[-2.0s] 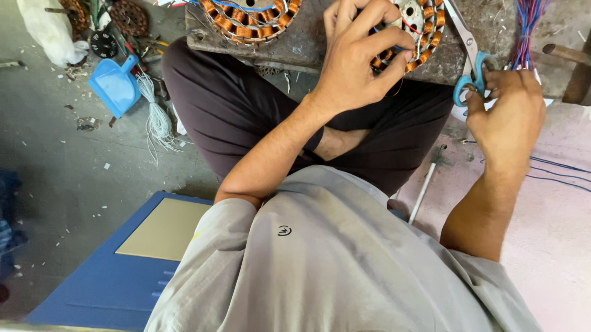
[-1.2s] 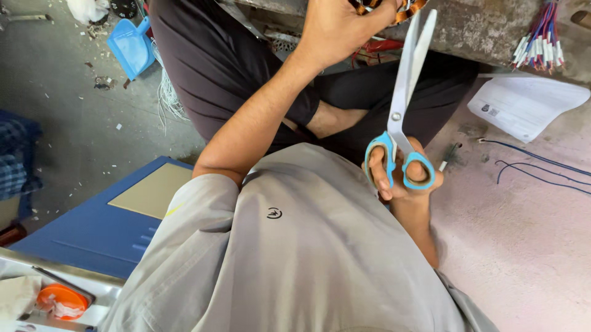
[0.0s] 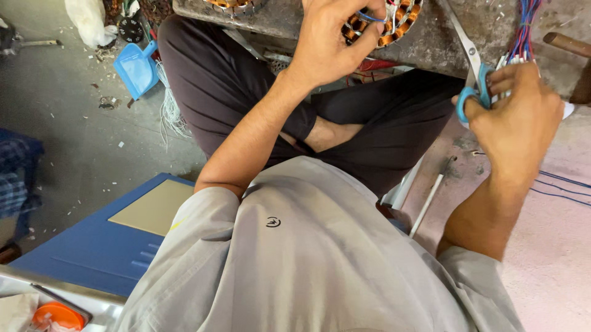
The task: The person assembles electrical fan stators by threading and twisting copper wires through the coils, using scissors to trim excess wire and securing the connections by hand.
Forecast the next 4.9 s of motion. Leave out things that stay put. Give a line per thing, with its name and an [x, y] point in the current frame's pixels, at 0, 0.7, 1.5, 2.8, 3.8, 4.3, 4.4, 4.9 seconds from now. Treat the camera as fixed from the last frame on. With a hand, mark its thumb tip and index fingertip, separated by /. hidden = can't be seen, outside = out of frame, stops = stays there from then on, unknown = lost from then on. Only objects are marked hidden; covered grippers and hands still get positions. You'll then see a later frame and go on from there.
blue-handled scissors: [474, 59] [515, 98] stops
left hand: [377, 23]/[377, 15] [377, 20]/[372, 5] [377, 23]/[372, 8] outside unknown
right hand: [463, 96]/[484, 86] [397, 14]/[381, 5] [380, 11]/outside [412, 14]/[425, 17] [462, 21]/[476, 10] [432, 77]/[417, 74] [435, 73]/[419, 70] [411, 98]/[411, 81]

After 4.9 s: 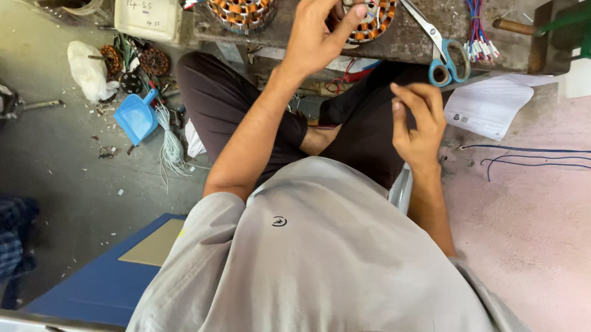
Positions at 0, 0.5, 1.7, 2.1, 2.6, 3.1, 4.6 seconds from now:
left hand: [362, 8]/[354, 8] outside [344, 26]/[342, 13] [341, 24]/[339, 13] [341, 33]/[341, 18] [342, 30]/[339, 18] [337, 31]/[334, 20]
right hand: [394, 93]/[391, 77] [373, 71]/[358, 54] [365, 24]/[373, 14] [401, 30]/[401, 25] [368, 26]/[362, 20] [358, 22]/[360, 18] [359, 43]/[349, 35]

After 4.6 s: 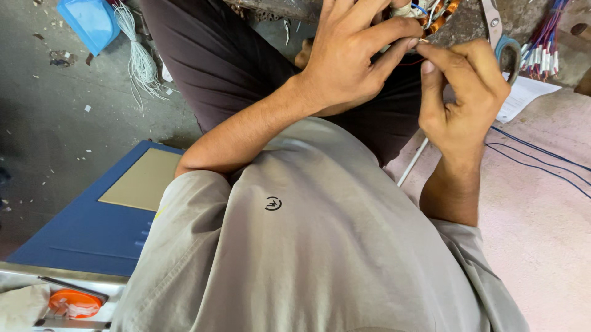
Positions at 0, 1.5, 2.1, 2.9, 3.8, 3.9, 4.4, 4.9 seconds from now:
right hand: [431, 62]/[425, 51] [437, 55]/[436, 53] [447, 35]/[444, 27] [445, 41]/[442, 33] [424, 56]/[424, 52] [435, 42]/[436, 36] [434, 48]/[438, 43] [440, 46]/[442, 41]

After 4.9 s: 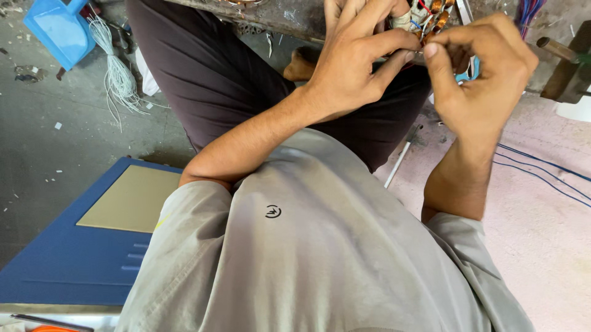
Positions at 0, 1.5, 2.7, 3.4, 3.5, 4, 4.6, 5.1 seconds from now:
left hand: [410, 57]/[414, 47] [413, 59]/[416, 45] [413, 60]/[417, 46] [413, 59]/[417, 42] [413, 59]/[416, 42] [412, 61]/[415, 44] [414, 60]/[420, 43] [421, 65]/[425, 53]
right hand: [436, 54]/[439, 50] [431, 56]/[433, 54] [424, 65]/[426, 66] [434, 48]/[438, 50] [425, 58]/[430, 60] [425, 64]/[429, 67] [430, 57]/[436, 60] [483, 76]/[494, 65]

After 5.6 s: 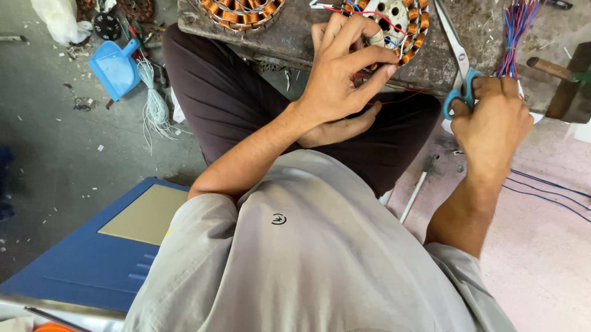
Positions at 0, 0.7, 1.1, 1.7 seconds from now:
blue-handled scissors: [463, 63] [405, 159] stops
right hand: [461, 104]/[476, 90] [429, 192]/[385, 191] [432, 185]/[391, 192] [439, 190]/[400, 191]

